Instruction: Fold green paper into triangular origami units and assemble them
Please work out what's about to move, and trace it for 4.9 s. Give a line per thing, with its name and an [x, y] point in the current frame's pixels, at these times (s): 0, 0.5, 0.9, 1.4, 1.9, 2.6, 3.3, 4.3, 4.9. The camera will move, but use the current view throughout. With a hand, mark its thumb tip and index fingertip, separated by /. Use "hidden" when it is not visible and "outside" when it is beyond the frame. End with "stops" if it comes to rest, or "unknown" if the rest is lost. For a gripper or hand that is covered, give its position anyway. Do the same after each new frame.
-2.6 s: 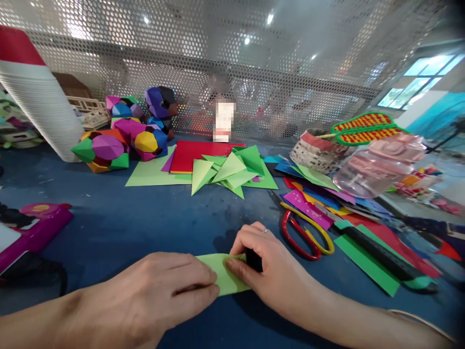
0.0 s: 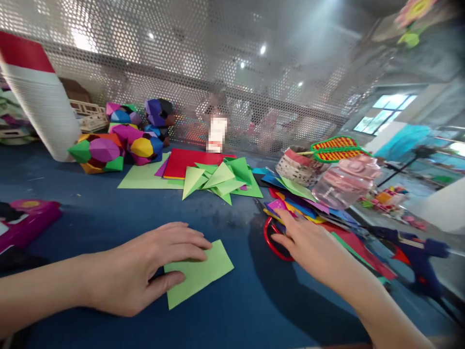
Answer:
light green origami paper: [198, 272] [193, 272] [181, 277] [191, 272] [182, 277] [191, 273] [179, 277] [189, 273] [195, 273]
scissors with red and yellow handles: [275, 231] [258, 257] [213, 263] [252, 241] [215, 270] [249, 238] [206, 267] [265, 239] [265, 234]
left hand: [179, 273]/[209, 260] [181, 283]/[214, 250] [180, 286]/[213, 228] [181, 289]/[210, 221] [182, 287]/[211, 226] [181, 276]/[213, 237] [175, 261]/[211, 234] [178, 264]/[211, 223] [183, 254]/[205, 226]
right hand: [276, 232]/[272, 211] [232, 241]/[238, 237] [194, 263]/[197, 244] [234, 239]/[235, 228] [195, 266]/[202, 249] [227, 236]/[232, 230] [178, 254]/[188, 250] [239, 230]/[244, 229] [247, 224]/[243, 217]

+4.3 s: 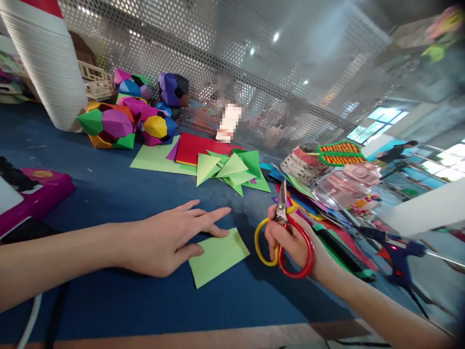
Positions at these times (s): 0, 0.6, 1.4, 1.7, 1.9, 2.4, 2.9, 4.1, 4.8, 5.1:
light green origami paper: [218, 257] [222, 257] [220, 253] [224, 252] [225, 252] [234, 242] [222, 257] [221, 238] stops
scissors with red and yellow handles: [283, 232] [278, 226] [288, 224] stops
left hand: [204, 247]/[237, 212] [210, 239]/[231, 214] [202, 230]/[203, 243] [204, 228]/[207, 248] [202, 223]/[206, 242] [195, 219]/[210, 237] [200, 270]/[219, 277] [206, 232]/[216, 206] [210, 233]/[205, 233] [212, 235]/[203, 238]
right hand: [262, 221]/[266, 220] [269, 216]/[262, 209] [235, 293]/[229, 246] [237, 268]/[235, 254] [248, 260]/[246, 256] [268, 248]/[258, 253] [244, 263]/[241, 272] [230, 242]/[238, 232] [229, 236]/[231, 238] [232, 234]/[233, 241]

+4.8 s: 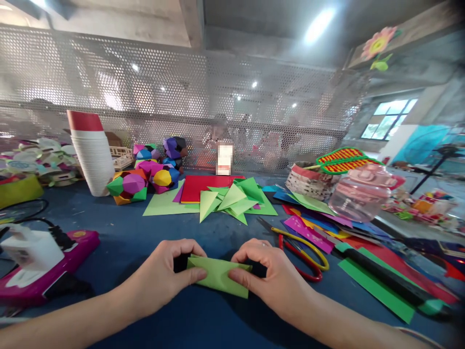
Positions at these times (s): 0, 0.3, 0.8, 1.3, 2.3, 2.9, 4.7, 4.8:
light green origami paper: [218, 275] [219, 276] [219, 276] [219, 277] [218, 295] [224, 295] hidden [216, 294]
scissors with red and yellow handles: [296, 248] [296, 248] [296, 248] [296, 248] [296, 248] [296, 248] [262, 280] [238, 289]
left hand: [207, 269]/[204, 271] [209, 270]/[202, 276] [210, 267]/[202, 276] [210, 267]/[203, 276] [201, 280]/[197, 288] [193, 295]/[222, 318] unknown
right hand: [228, 271]/[231, 273] [231, 268]/[233, 275] [232, 269]/[232, 274] [233, 268]/[232, 273] [234, 282]/[234, 286] [234, 282]/[234, 285] [235, 266]/[241, 255] [213, 277]/[221, 268]

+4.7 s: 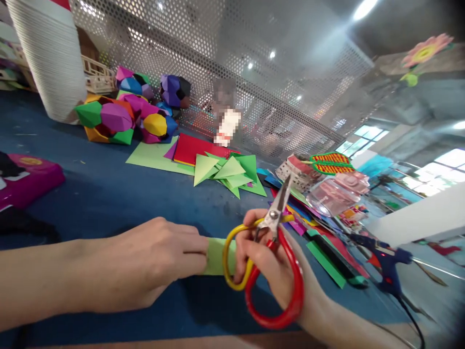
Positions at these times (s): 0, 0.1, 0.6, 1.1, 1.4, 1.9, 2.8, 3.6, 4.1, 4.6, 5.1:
light green origami paper: hidden [213, 256] [214, 256] [215, 257] [205, 258] [194, 257] [197, 257] [206, 258] [208, 259] [209, 256] [213, 222]
scissors with red and yellow handles: [268, 252] [245, 257] [254, 252] [274, 256] [267, 250] [233, 257] [240, 255] [278, 254] [285, 235] stops
right hand: [240, 235]/[245, 225] [218, 242]/[225, 234] [231, 236]/[231, 236] [250, 239]/[256, 236] [241, 236]/[249, 231] [205, 249]/[211, 238] [211, 243]/[219, 236] [249, 244]/[256, 238] [281, 231]/[282, 225] [221, 281]/[226, 244] [224, 226]/[223, 225]

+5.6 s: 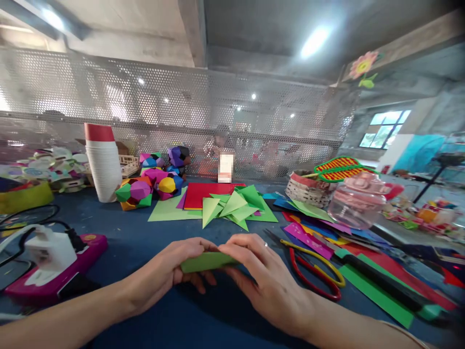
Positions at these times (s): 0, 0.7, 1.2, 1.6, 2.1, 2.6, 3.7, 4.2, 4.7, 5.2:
light green origami paper: [209, 261] [205, 264] [205, 276] [212, 275] [208, 271] [206, 272] [203, 276] [202, 277] [203, 277] [207, 277]
left hand: [207, 245]/[224, 257] [204, 228]/[216, 244] [205, 256]/[203, 230] [206, 305]/[209, 319] [206, 301]/[204, 314] [208, 307]/[201, 322] outside/[217, 331] outside/[217, 339] outside/[213, 333] outside/[211, 329]
right hand: [231, 268]/[218, 250] [236, 278]/[220, 278] [232, 301]/[211, 294] [229, 307]/[218, 304] [219, 283]/[233, 289] [217, 282]/[231, 288] [216, 282]/[231, 287] [218, 281]/[232, 288] [213, 288]/[230, 288] [233, 281]/[230, 267]

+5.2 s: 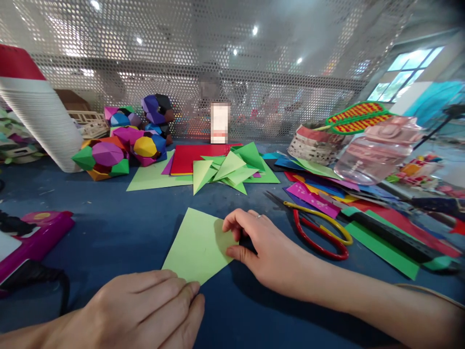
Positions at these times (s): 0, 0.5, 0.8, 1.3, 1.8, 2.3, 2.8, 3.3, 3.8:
light green origami paper: [198, 249] [199, 254] [199, 255] [198, 253] [205, 252] [208, 250] stops
left hand: outside/[205, 304] [155, 278]/[216, 255] [134, 284]/[213, 249] [173, 247]/[214, 245] [186, 272]/[203, 285] [198, 261]/[190, 277] [194, 258]/[186, 271] stops
right hand: [230, 248]/[226, 236] [237, 247]/[210, 260] [233, 256]/[208, 267] [230, 258]/[207, 263] [229, 271]/[207, 280] [232, 295]/[206, 301] [233, 295]/[207, 303] [237, 297]/[207, 311] [232, 300]/[198, 301]

